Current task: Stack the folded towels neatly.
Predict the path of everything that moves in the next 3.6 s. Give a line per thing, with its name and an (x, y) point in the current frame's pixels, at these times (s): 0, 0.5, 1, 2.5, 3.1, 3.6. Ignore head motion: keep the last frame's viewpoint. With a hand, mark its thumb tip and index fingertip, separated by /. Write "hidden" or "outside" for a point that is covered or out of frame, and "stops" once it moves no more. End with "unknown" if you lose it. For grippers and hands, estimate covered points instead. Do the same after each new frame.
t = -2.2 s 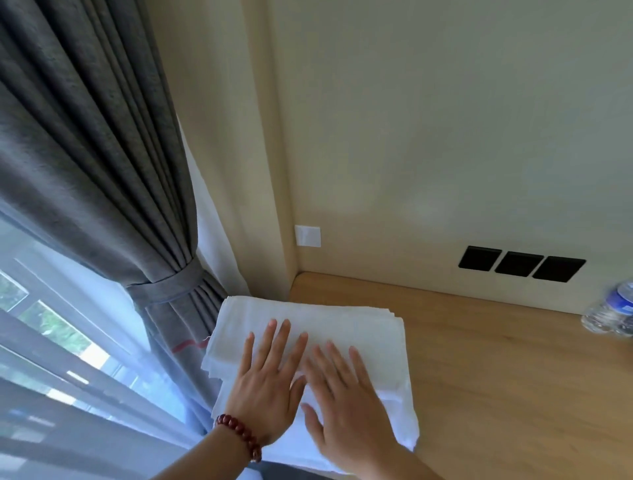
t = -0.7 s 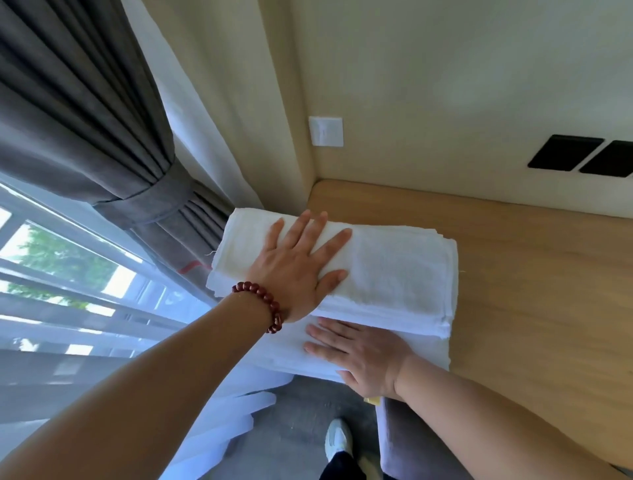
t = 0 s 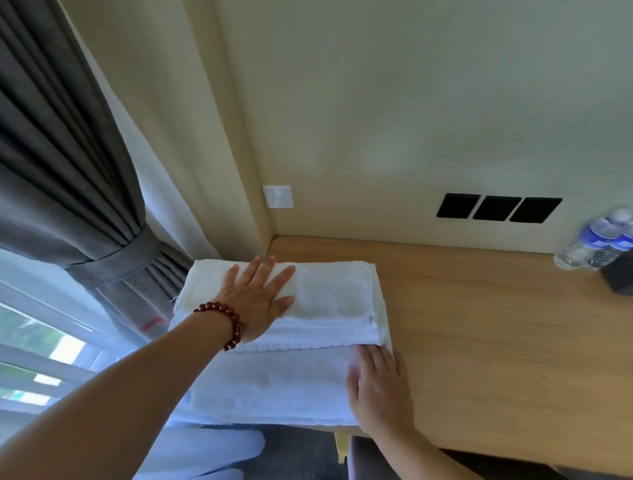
left hand: (290, 294)/(290, 264) (290, 288)/(291, 260) (297, 296)/(297, 265) (205, 358)/(181, 355) (218, 366)/(207, 366) (220, 366)/(211, 368)
right hand: (352, 368)/(360, 349) (351, 340)/(383, 335) (356, 343)/(363, 358) (252, 296)/(252, 262) (254, 301)/(255, 267) (250, 310)/(251, 274)

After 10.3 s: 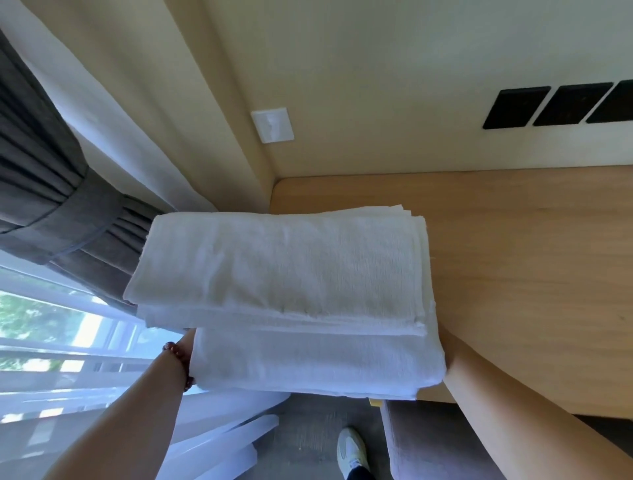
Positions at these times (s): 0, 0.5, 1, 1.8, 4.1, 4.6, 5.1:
stack of folded white towels: hidden hidden (296, 304) (300, 313) hidden hidden (330, 312)

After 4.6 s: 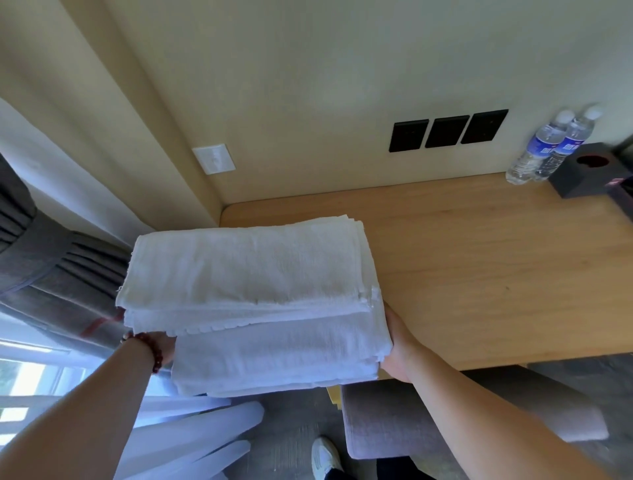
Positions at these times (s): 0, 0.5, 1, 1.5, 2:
stack of folded white towels: hidden (271, 310) (278, 317) (279, 317) (272, 325)

